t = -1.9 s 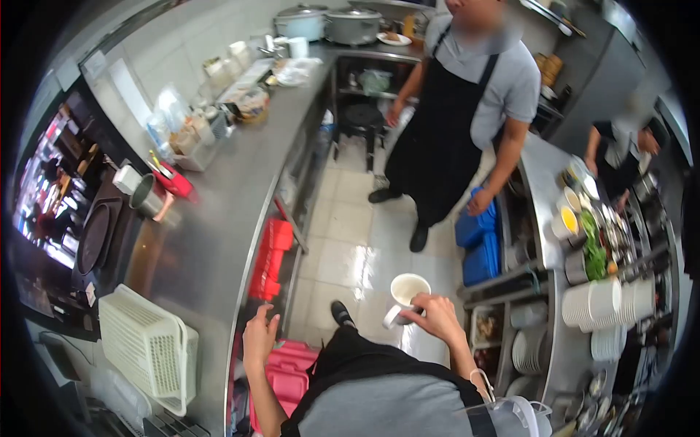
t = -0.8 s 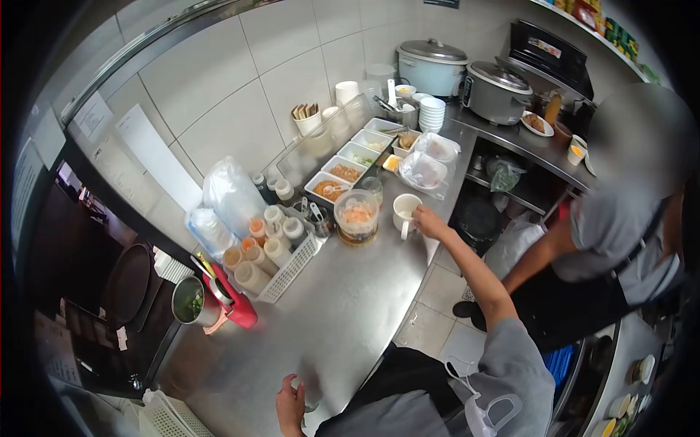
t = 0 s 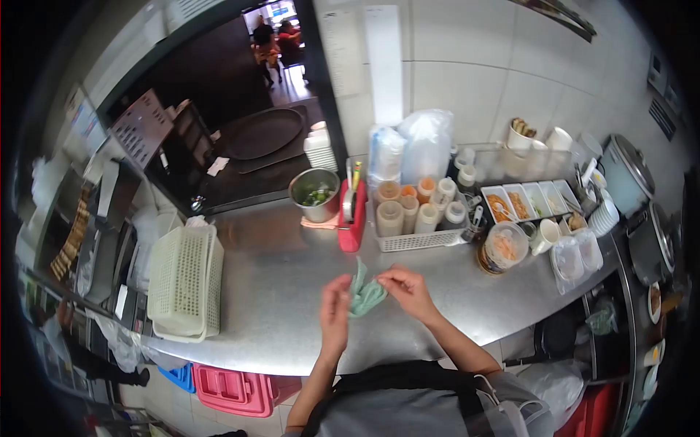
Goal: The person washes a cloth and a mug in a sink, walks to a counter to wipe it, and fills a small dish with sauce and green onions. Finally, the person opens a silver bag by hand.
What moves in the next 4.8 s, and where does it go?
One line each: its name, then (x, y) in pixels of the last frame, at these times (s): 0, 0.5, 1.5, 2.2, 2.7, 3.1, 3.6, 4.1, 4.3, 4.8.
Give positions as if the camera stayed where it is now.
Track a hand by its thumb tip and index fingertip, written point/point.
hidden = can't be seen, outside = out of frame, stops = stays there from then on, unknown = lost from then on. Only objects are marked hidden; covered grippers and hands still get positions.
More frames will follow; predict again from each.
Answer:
green cloth: (365, 293) (320, 299) (319, 305) (365, 319) (242, 314) (315, 284) (334, 307) (300, 281) (270, 331) (452, 320)
left hand: (348, 291)/(349, 285) (289, 308)/(278, 300) (278, 320)/(276, 311) (320, 305)/(345, 304) (230, 315)/(239, 301) (320, 319)/(308, 288) (263, 370)/(252, 355) (270, 397)/(262, 382) (274, 391)/(269, 374) (269, 378)/(267, 363)
right hand: (381, 284)/(376, 280) (314, 272)/(313, 272) (337, 257)/(338, 261) (243, 279)/(226, 245) (293, 308)/(271, 295) (302, 265)/(289, 250) (356, 321)/(343, 288) (264, 279)/(272, 261) (251, 363)/(236, 348) (434, 300)/(456, 295)

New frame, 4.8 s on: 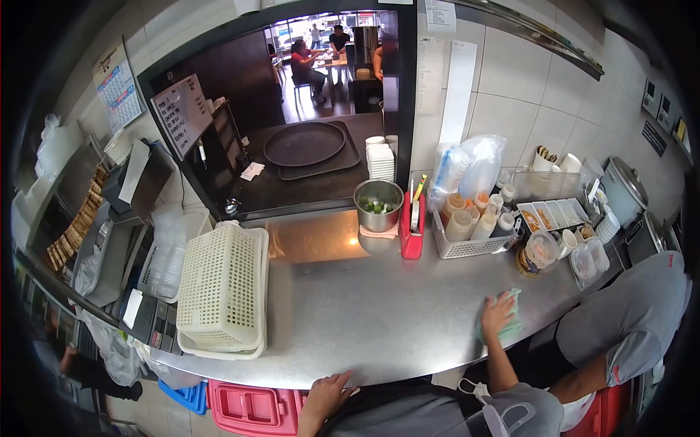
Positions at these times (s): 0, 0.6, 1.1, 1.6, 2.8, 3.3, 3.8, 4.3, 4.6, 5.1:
green cloth: (502, 317) (362, 313) (349, 322) (337, 330) stops
small white square dish: hidden (375, 149) (351, 161) (351, 277) (358, 294) (353, 291) (337, 294) (345, 299) stops
squeeze bottle of brown sauce: (458, 225) (458, 225) (458, 225) (458, 225) (464, 156) (407, 215) (394, 289) (360, 266) (355, 269) (349, 261)
left hand: (354, 389)/(348, 373) (378, 301)/(362, 281) (335, 303)/(340, 301) (347, 299)/(343, 280) (362, 309)/(348, 272) (377, 298)/(354, 256) (388, 298)/(384, 264) (356, 312)/(325, 276) stops
right hand: (490, 298)/(507, 293) (360, 165)/(365, 155) (354, 171)/(358, 171) (366, 284)/(362, 271) (465, 152)/(505, 120) (406, 221)/(432, 162) (404, 272)/(369, 285) (345, 280)/(359, 252) (340, 289)/(356, 258) (336, 275)/(349, 245)

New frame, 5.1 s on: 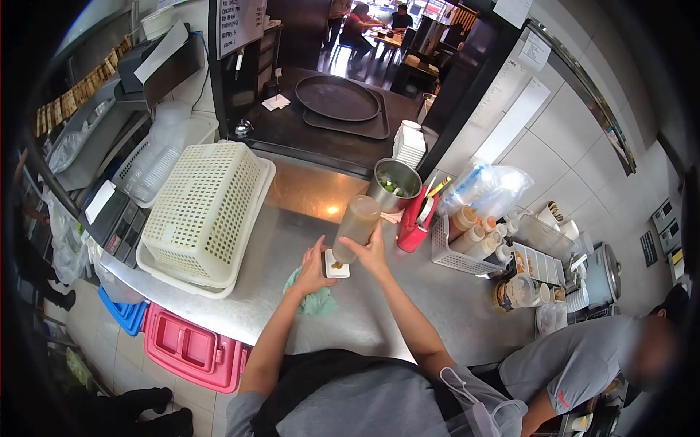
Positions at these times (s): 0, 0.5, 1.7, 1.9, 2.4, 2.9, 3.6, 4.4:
squeeze bottle of brown sauce: (355, 229) (353, 226) (360, 230) (360, 230) (358, 233) (394, 245) (368, 234) (377, 273)
left hand: (336, 280)/(321, 237) (337, 281)/(322, 237) (337, 281)/(322, 237) (338, 281)/(322, 237) (337, 283)/(323, 238) (337, 281)/(323, 237) (337, 283)/(323, 237) (392, 294)/(385, 257)
right hand: (342, 239)/(364, 213) (341, 234)/(363, 211) (347, 237)/(371, 220) (347, 236)/(371, 219) (346, 239)/(369, 224) (357, 252)/(386, 230) (356, 236)/(385, 220) (409, 277)/(367, 276)

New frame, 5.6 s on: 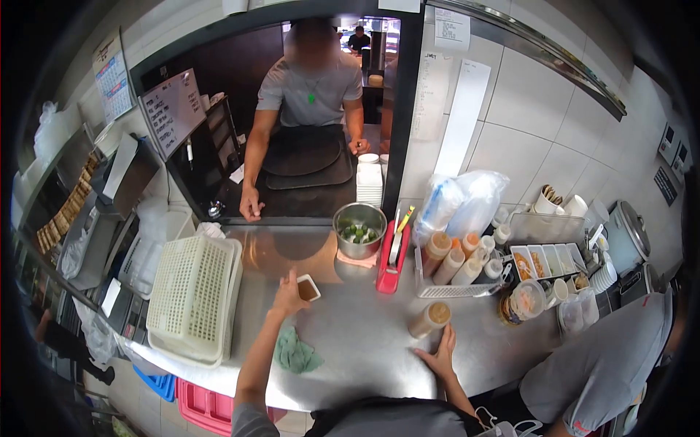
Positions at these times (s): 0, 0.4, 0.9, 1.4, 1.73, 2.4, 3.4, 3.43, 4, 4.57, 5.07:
small white square dish: (306, 288) (318, 213) (333, 201) stops
white plastic container with green lid: hidden hidden hidden hidden hidden (211, 387) hidden hidden hidden hidden (273, 422)
left hand: (307, 304)/(294, 265) (320, 223)/(308, 193) (340, 242)/(340, 219) (301, 368)/(299, 364) (306, 366)/(301, 357) (298, 434)/(297, 430) (240, 351)/(234, 349) (240, 352)/(235, 349) (254, 378)/(261, 374) (256, 384)/(265, 376) (268, 432)/(270, 425)
right hand: (414, 353)/(450, 323) (411, 352)/(440, 326) (412, 349)/(439, 329) (414, 349)/(438, 326) (426, 350)/(446, 332) (317, 409)/(317, 388) (311, 408)/(317, 383) (312, 409)/(317, 383) (313, 411)/(319, 386) (315, 412)/(320, 390) (319, 411)/(324, 388)

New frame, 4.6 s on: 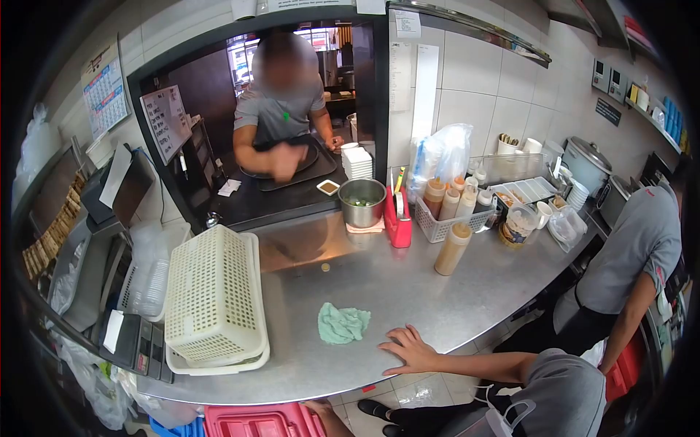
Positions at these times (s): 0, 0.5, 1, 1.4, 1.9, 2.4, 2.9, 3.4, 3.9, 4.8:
white plastic container with green lid: hidden (334, 425) (317, 422) (316, 240) (285, 185) stops
small white square dish: hidden hidden hidden hidden hidden hidden hidden hidden (428, 137) (520, 178)
left hand: (297, 395)/(304, 385) outside/(331, 432) outside/(305, 436) (305, 253)/(309, 247) (280, 184)/(281, 187) (276, 177)/(276, 192) (350, 167)/(350, 155) (349, 159)/(349, 156) (427, 127)/(425, 133) (521, 185)/(513, 166)
right hand: (388, 374)/(383, 346) (390, 370)/(387, 343) (396, 368)/(387, 338) (450, 331)/(439, 320) (489, 304)/(484, 304) (483, 305)/(479, 303) (508, 265)/(504, 266) (550, 192)/(548, 192) (527, 195)/(526, 198) (533, 197)/(532, 195)

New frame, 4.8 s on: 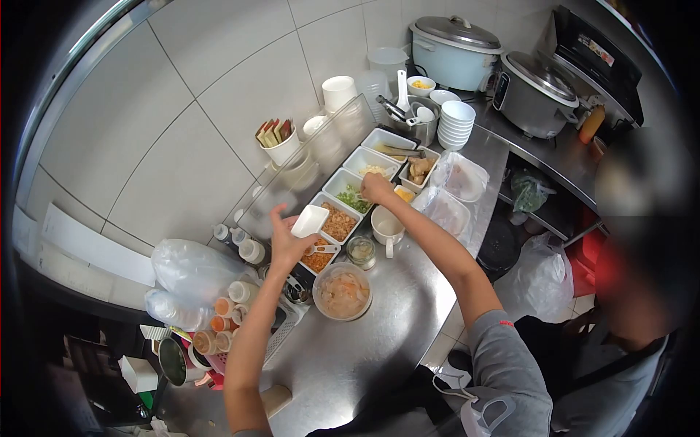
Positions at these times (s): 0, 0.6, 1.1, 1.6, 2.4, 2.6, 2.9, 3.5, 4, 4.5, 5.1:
small white square dish: (310, 221) (316, 211) (291, 303) (293, 408) (313, 401) (304, 402) (303, 400) (307, 386) (323, 371) (350, 354) (372, 345)
pinch of chopped green onions: (363, 194) (316, 214) (289, 305) (294, 406) (314, 401) (305, 400) (304, 399) (308, 387) (325, 373) (348, 360) (369, 353)
squeeze bottle of orange-yellow liquid: (242, 293) (242, 293) (242, 293) (244, 291) (355, 311) (372, 331) (374, 338) (373, 367) (381, 348) (396, 327) (425, 313)
left hand: (316, 236)/(286, 206) (326, 224)/(293, 198) (301, 328)/(260, 282) (307, 425)/(257, 399) (322, 421)/(278, 394) (314, 421)/(270, 396) (313, 420)/(268, 396) (316, 404)/(275, 378) (330, 388)/(294, 359) (355, 369)/(328, 337) (378, 360)/(355, 330)
right hand: (366, 193)/(365, 188) (342, 206)/(343, 206) (331, 204)/(327, 200) (250, 301)/(234, 280) (349, 318)/(374, 262) (374, 326)/(397, 279) (388, 326)/(409, 289) (369, 366)/(375, 335) (371, 361)/(382, 331) (405, 334)/(388, 320) (423, 320)/(408, 317)

